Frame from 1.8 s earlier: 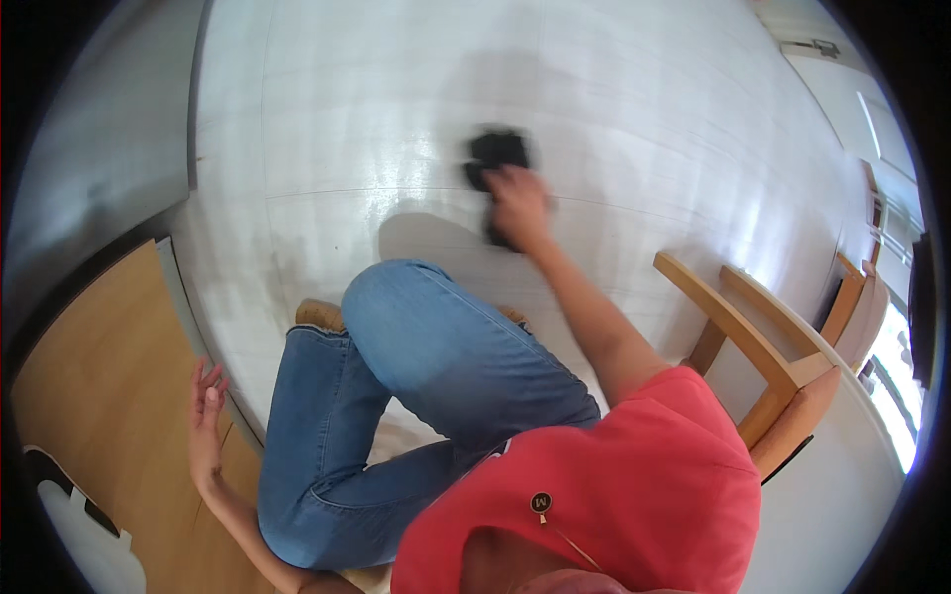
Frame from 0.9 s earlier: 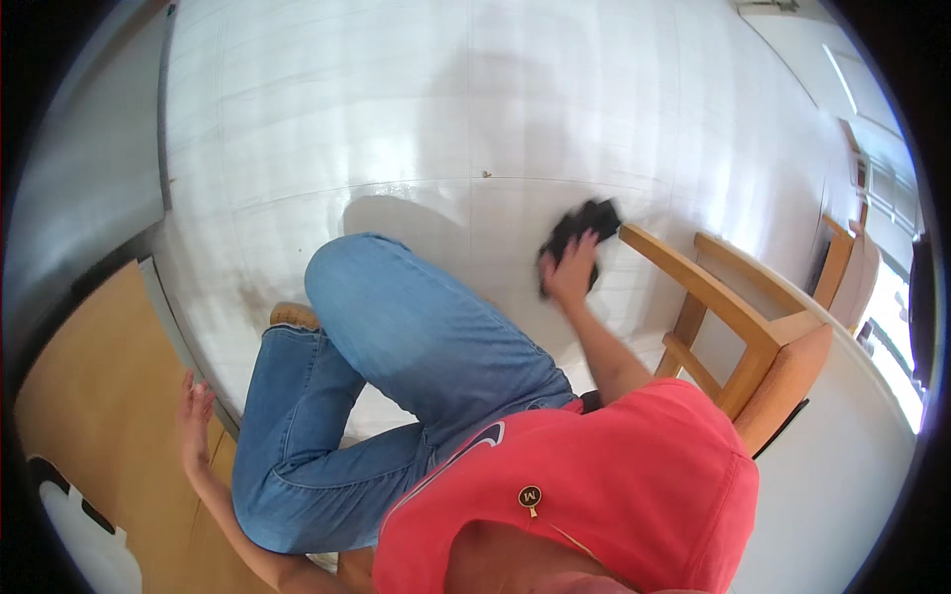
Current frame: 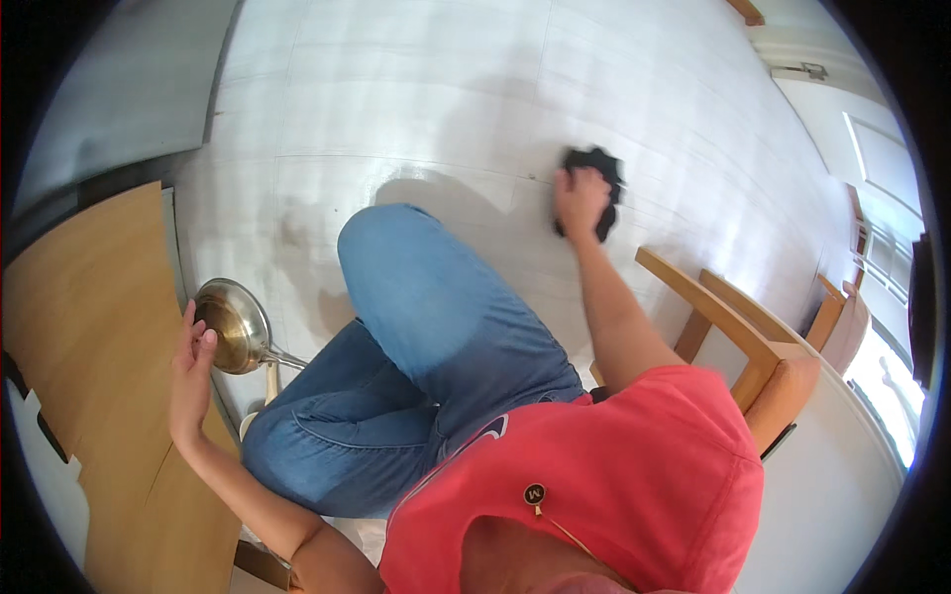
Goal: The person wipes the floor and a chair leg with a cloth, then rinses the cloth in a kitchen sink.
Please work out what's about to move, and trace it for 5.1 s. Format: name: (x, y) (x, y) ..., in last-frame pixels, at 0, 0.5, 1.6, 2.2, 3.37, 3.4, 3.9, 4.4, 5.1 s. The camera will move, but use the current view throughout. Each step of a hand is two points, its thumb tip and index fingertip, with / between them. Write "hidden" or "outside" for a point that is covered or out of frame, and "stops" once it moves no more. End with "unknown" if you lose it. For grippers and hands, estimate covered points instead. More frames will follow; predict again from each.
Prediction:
black cloth: (591, 190) (543, 203) (536, 200) (475, 168) (311, 176) (297, 161) (265, 165) (255, 160) (369, 223)
left hand: (205, 327)/(192, 300) (208, 311)/(197, 282) (230, 268)/(222, 234) (250, 226)/(243, 194) (315, 179)/(303, 150) (294, 160)/(278, 137) (259, 159)/(253, 139) (253, 166)/(236, 148) (377, 234)/(385, 211)
right hand: (563, 183)/(569, 178) (533, 184)/(535, 183) (539, 216)/(541, 192) (476, 201)/(473, 171) (451, 209)/(458, 154) (454, 209)/(460, 155) unknown

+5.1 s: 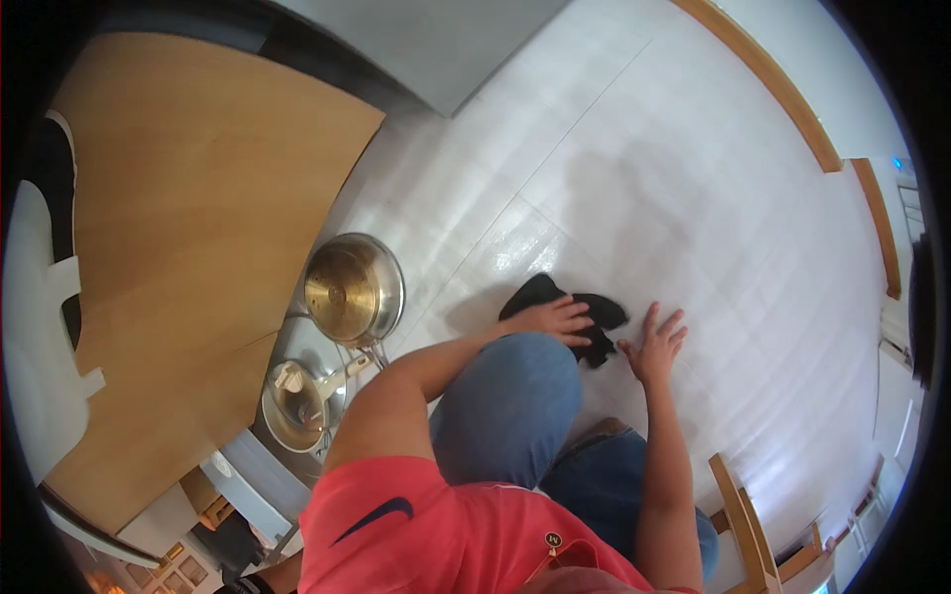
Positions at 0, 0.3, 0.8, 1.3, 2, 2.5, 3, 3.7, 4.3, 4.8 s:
black cloth: (566, 316) (382, 181) (467, 325) (579, 314) (313, 592) hidden hidden hidden hidden hidden
left hand: (566, 330)/(588, 319) (397, 183)/(383, 169) (471, 343)/(481, 320) (584, 330)/(599, 326) (259, 581)/(274, 529) unknown

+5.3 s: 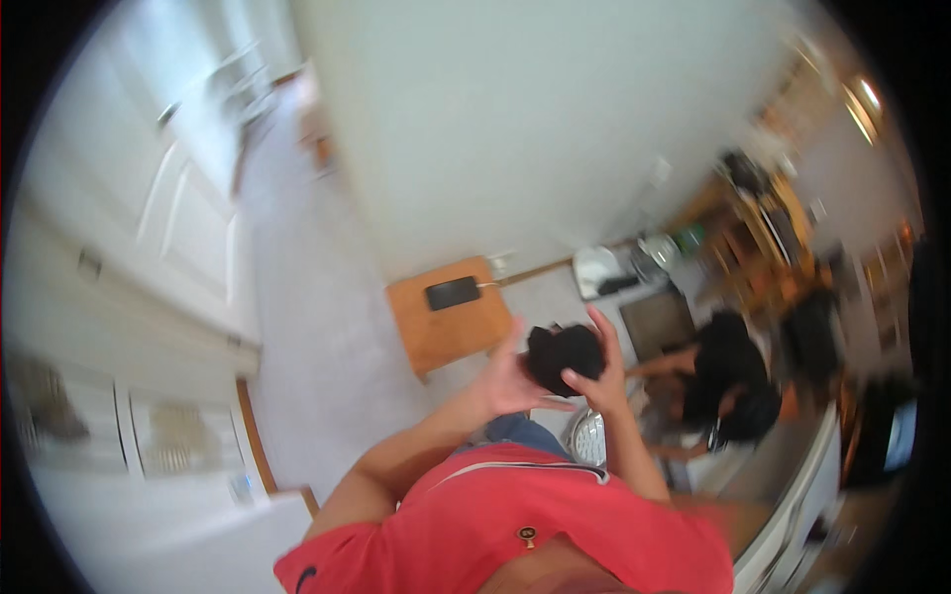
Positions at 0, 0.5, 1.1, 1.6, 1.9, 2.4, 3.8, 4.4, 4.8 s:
black cloth: (565, 358) (550, 337) (471, 366) (392, 377) (448, 347) (613, 265) outside outside outside
left hand: (518, 315)/(565, 340) (566, 352)/(552, 346) (451, 343)/(452, 344) (362, 357)/(376, 354) (426, 318)/(438, 316) (600, 237)/(615, 240) unknown
right hand: (560, 372)/(579, 321) (569, 302)/(546, 304) (540, 347)/(532, 349) (581, 365)/(583, 363) (603, 385)/(603, 385) (673, 395)/(671, 398) unknown

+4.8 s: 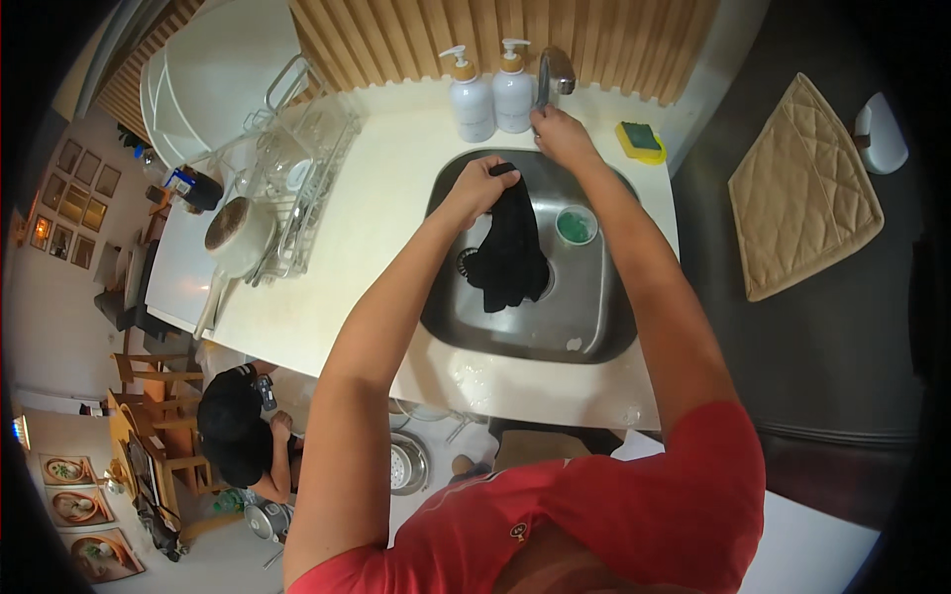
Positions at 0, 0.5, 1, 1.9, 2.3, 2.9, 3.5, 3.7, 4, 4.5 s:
black cloth: (508, 245) (527, 244) (514, 205) (528, 195) (519, 230) (540, 195) (557, 183) (571, 198) (579, 231) (522, 208)
chrome faucet handle: (541, 114) (556, 114) (560, 122) stops
left hand: (521, 174)/(516, 179) (561, 163)/(559, 162) (490, 147)/(483, 136) (526, 120)/(538, 120) (494, 193)/(494, 205) (518, 177)/(542, 174) (562, 172)/(556, 161) (583, 188)/(589, 177) (580, 221)/(592, 217) (541, 161)/(535, 154)
right hand: (543, 133)/(539, 116) (549, 128)/(547, 110) (568, 178)/(568, 171) (536, 229)/(524, 193) (539, 206)/(535, 186) (579, 161)/(550, 163) (577, 162)/(558, 161) (559, 146)/(538, 147) (511, 175)/(496, 184) (550, 177)/(550, 178)

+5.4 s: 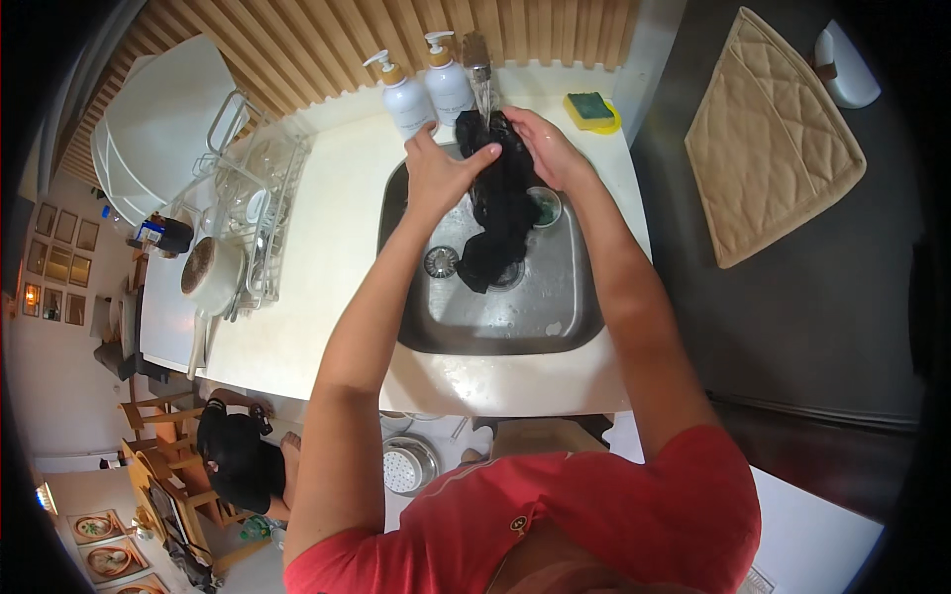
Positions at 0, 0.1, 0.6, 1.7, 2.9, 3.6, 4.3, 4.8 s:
black cloth: (498, 196) (512, 208) (467, 182) (499, 194) (480, 198) (498, 178) (495, 256) (475, 276)
left hand: (485, 148)/(431, 132) (492, 173)/(458, 157) (435, 121)/(453, 114) (456, 183)/(495, 188) (471, 176)/(486, 173) (499, 189)/(483, 178) (559, 286)/(557, 279) (550, 300)/(549, 293)
right hand: (495, 118)/(483, 127) (491, 119)/(484, 123) (463, 194)/(470, 142) (510, 148)/(496, 153) (486, 102)/(483, 118) (504, 159)/(491, 161) (460, 247)/(467, 255) (451, 275)/(454, 271)

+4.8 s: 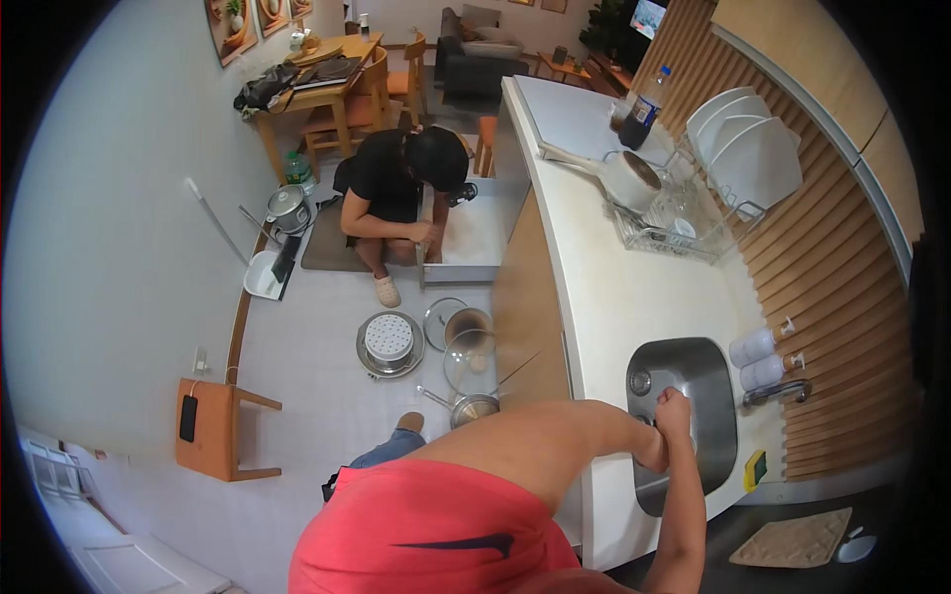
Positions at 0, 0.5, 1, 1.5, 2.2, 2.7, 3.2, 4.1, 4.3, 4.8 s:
black cloth: (686, 416) (688, 404) (303, 314) (200, 292) (201, 208) (253, 139) (294, 49) (380, 15) (401, 10) (421, 4)
left hand: (648, 473)/(653, 470) (665, 425)/(667, 423) (294, 293)/(307, 292) (196, 275)/(213, 266) (194, 207)/(207, 204) (248, 128)/(261, 130) (304, 47)/(310, 43) (382, 11)/(395, 8) (398, 6)/(412, 1) (435, 2)/outside
right hand: (666, 397)/(665, 398) (697, 372)/(685, 372) (296, 322)/(302, 303) (184, 270)/(188, 270) (198, 210)/(203, 203) (248, 144)/(259, 145) (325, 92)/(334, 93) (381, 92)/(386, 98) (405, 94)/(409, 99) (464, 79)/(466, 83)

